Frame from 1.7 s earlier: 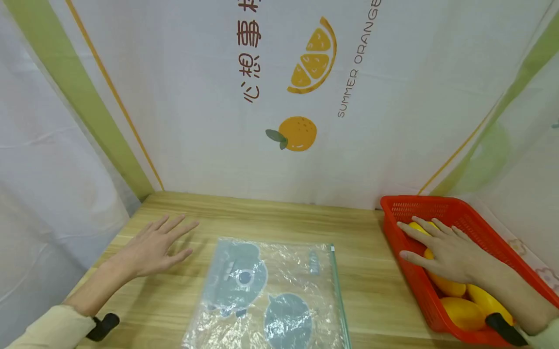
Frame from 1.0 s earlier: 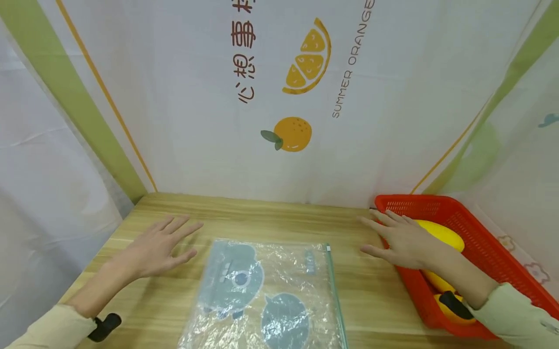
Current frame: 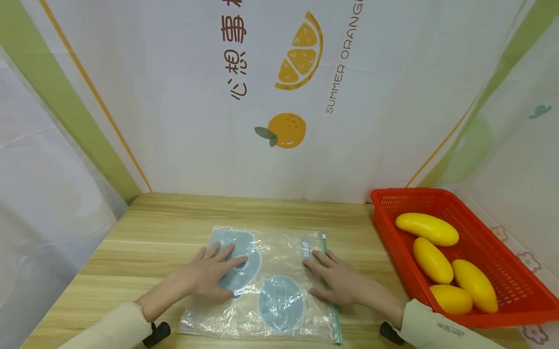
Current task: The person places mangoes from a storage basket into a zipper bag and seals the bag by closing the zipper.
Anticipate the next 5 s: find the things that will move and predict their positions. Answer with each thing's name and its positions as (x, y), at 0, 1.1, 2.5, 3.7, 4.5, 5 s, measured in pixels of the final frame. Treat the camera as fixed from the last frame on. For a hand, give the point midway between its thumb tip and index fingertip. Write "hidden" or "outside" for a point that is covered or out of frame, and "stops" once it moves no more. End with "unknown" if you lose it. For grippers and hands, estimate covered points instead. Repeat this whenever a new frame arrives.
clear zipper bag with blue cartoon print: (265, 280) (258, 273) (260, 273) (255, 272) stops
left hand: (237, 279) (298, 289) (324, 293) (317, 290) (314, 288) (314, 284)
right hand: (302, 276) (303, 265) (307, 254) (306, 252) (308, 249) (316, 236)

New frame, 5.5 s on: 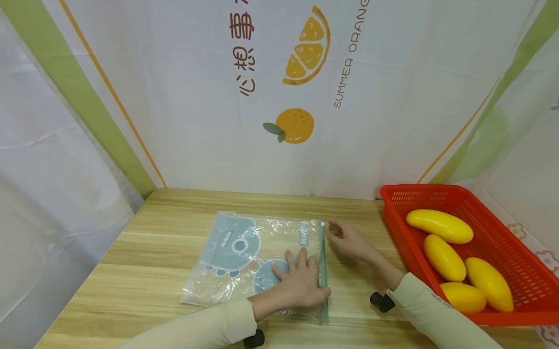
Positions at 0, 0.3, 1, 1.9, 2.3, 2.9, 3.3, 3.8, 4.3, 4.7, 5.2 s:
clear zipper bag with blue cartoon print: (261, 263) (261, 263) (260, 260) (257, 257) (253, 254) (248, 250) (249, 246) (248, 247) (243, 253) (239, 252) (238, 253)
left hand: (317, 274) (313, 273) (307, 277) (294, 267) (291, 267) (280, 253) (260, 230) (259, 236) (266, 253) (263, 248) (261, 247)
right hand: (325, 229) (322, 233) (315, 247) (313, 250) (308, 253) (310, 253) (310, 256) (309, 255) (300, 256) (314, 249) (337, 239)

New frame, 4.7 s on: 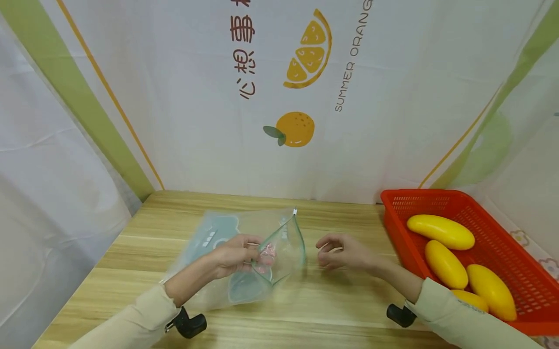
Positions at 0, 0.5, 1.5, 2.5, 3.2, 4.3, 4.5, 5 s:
clear zipper bag with blue cartoon print: (238, 257) (237, 258) (232, 249) (228, 247) stops
yellow mango: (445, 265) (445, 265) (445, 265) (445, 265) (445, 265) (444, 264) (446, 258) (453, 242)
left hand: (262, 253) (260, 252) (259, 241) stops
right hand: (314, 254) (337, 244) (395, 217) (434, 246) (435, 254) (429, 256) (431, 252) (441, 234)

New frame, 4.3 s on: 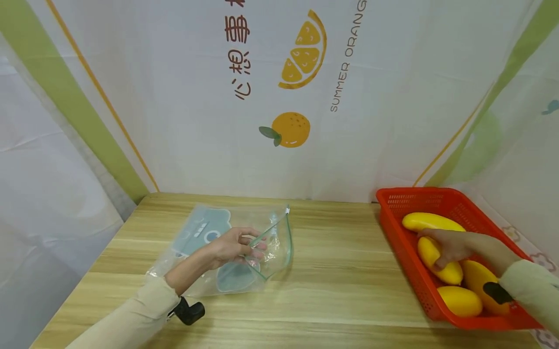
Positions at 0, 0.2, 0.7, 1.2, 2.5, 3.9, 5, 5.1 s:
yellow mango: (439, 261) (441, 255) (448, 239) (448, 229) (398, 201) (330, 216) (299, 228) (297, 229)
left hand: (255, 246) (255, 246) (253, 245) (253, 245) (254, 239) (258, 238) (261, 235) (261, 234)
right hand: (424, 253) (426, 249) (436, 231) (440, 220) (398, 190) (324, 209) (291, 224) (290, 225)

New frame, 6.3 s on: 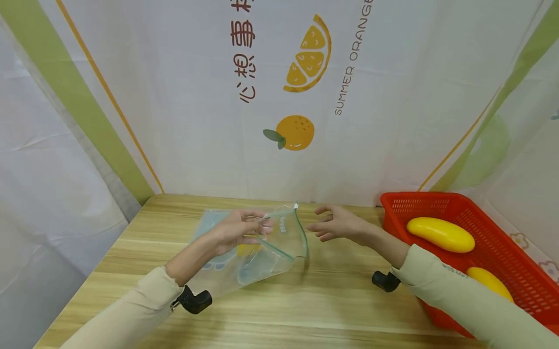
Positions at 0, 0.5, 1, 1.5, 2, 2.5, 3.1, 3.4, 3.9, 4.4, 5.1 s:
yellow mango: (247, 243) (239, 233) (232, 223) stops
left hand: (261, 223) (257, 222) (256, 226) (257, 231) (257, 233) (257, 234) (255, 236) stops
right hand: (308, 221) (335, 218) (354, 216) (371, 218) (396, 220) (414, 223) (424, 237) (429, 249) (438, 270) (443, 283) (449, 297)

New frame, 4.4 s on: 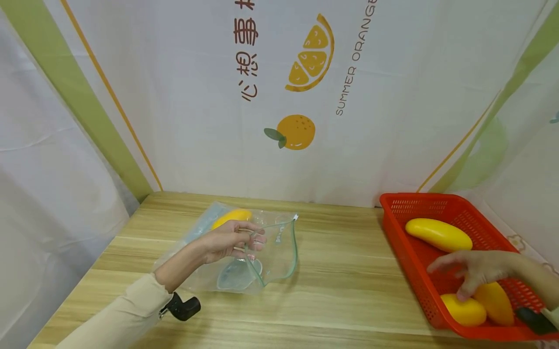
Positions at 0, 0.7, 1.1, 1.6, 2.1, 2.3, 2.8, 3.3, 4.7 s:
yellow mango: (463, 309) (463, 309) (463, 309) (462, 309) (460, 296) (459, 288) (464, 269) (461, 247) (425, 223)
right hand: (441, 284) (447, 299) unknown

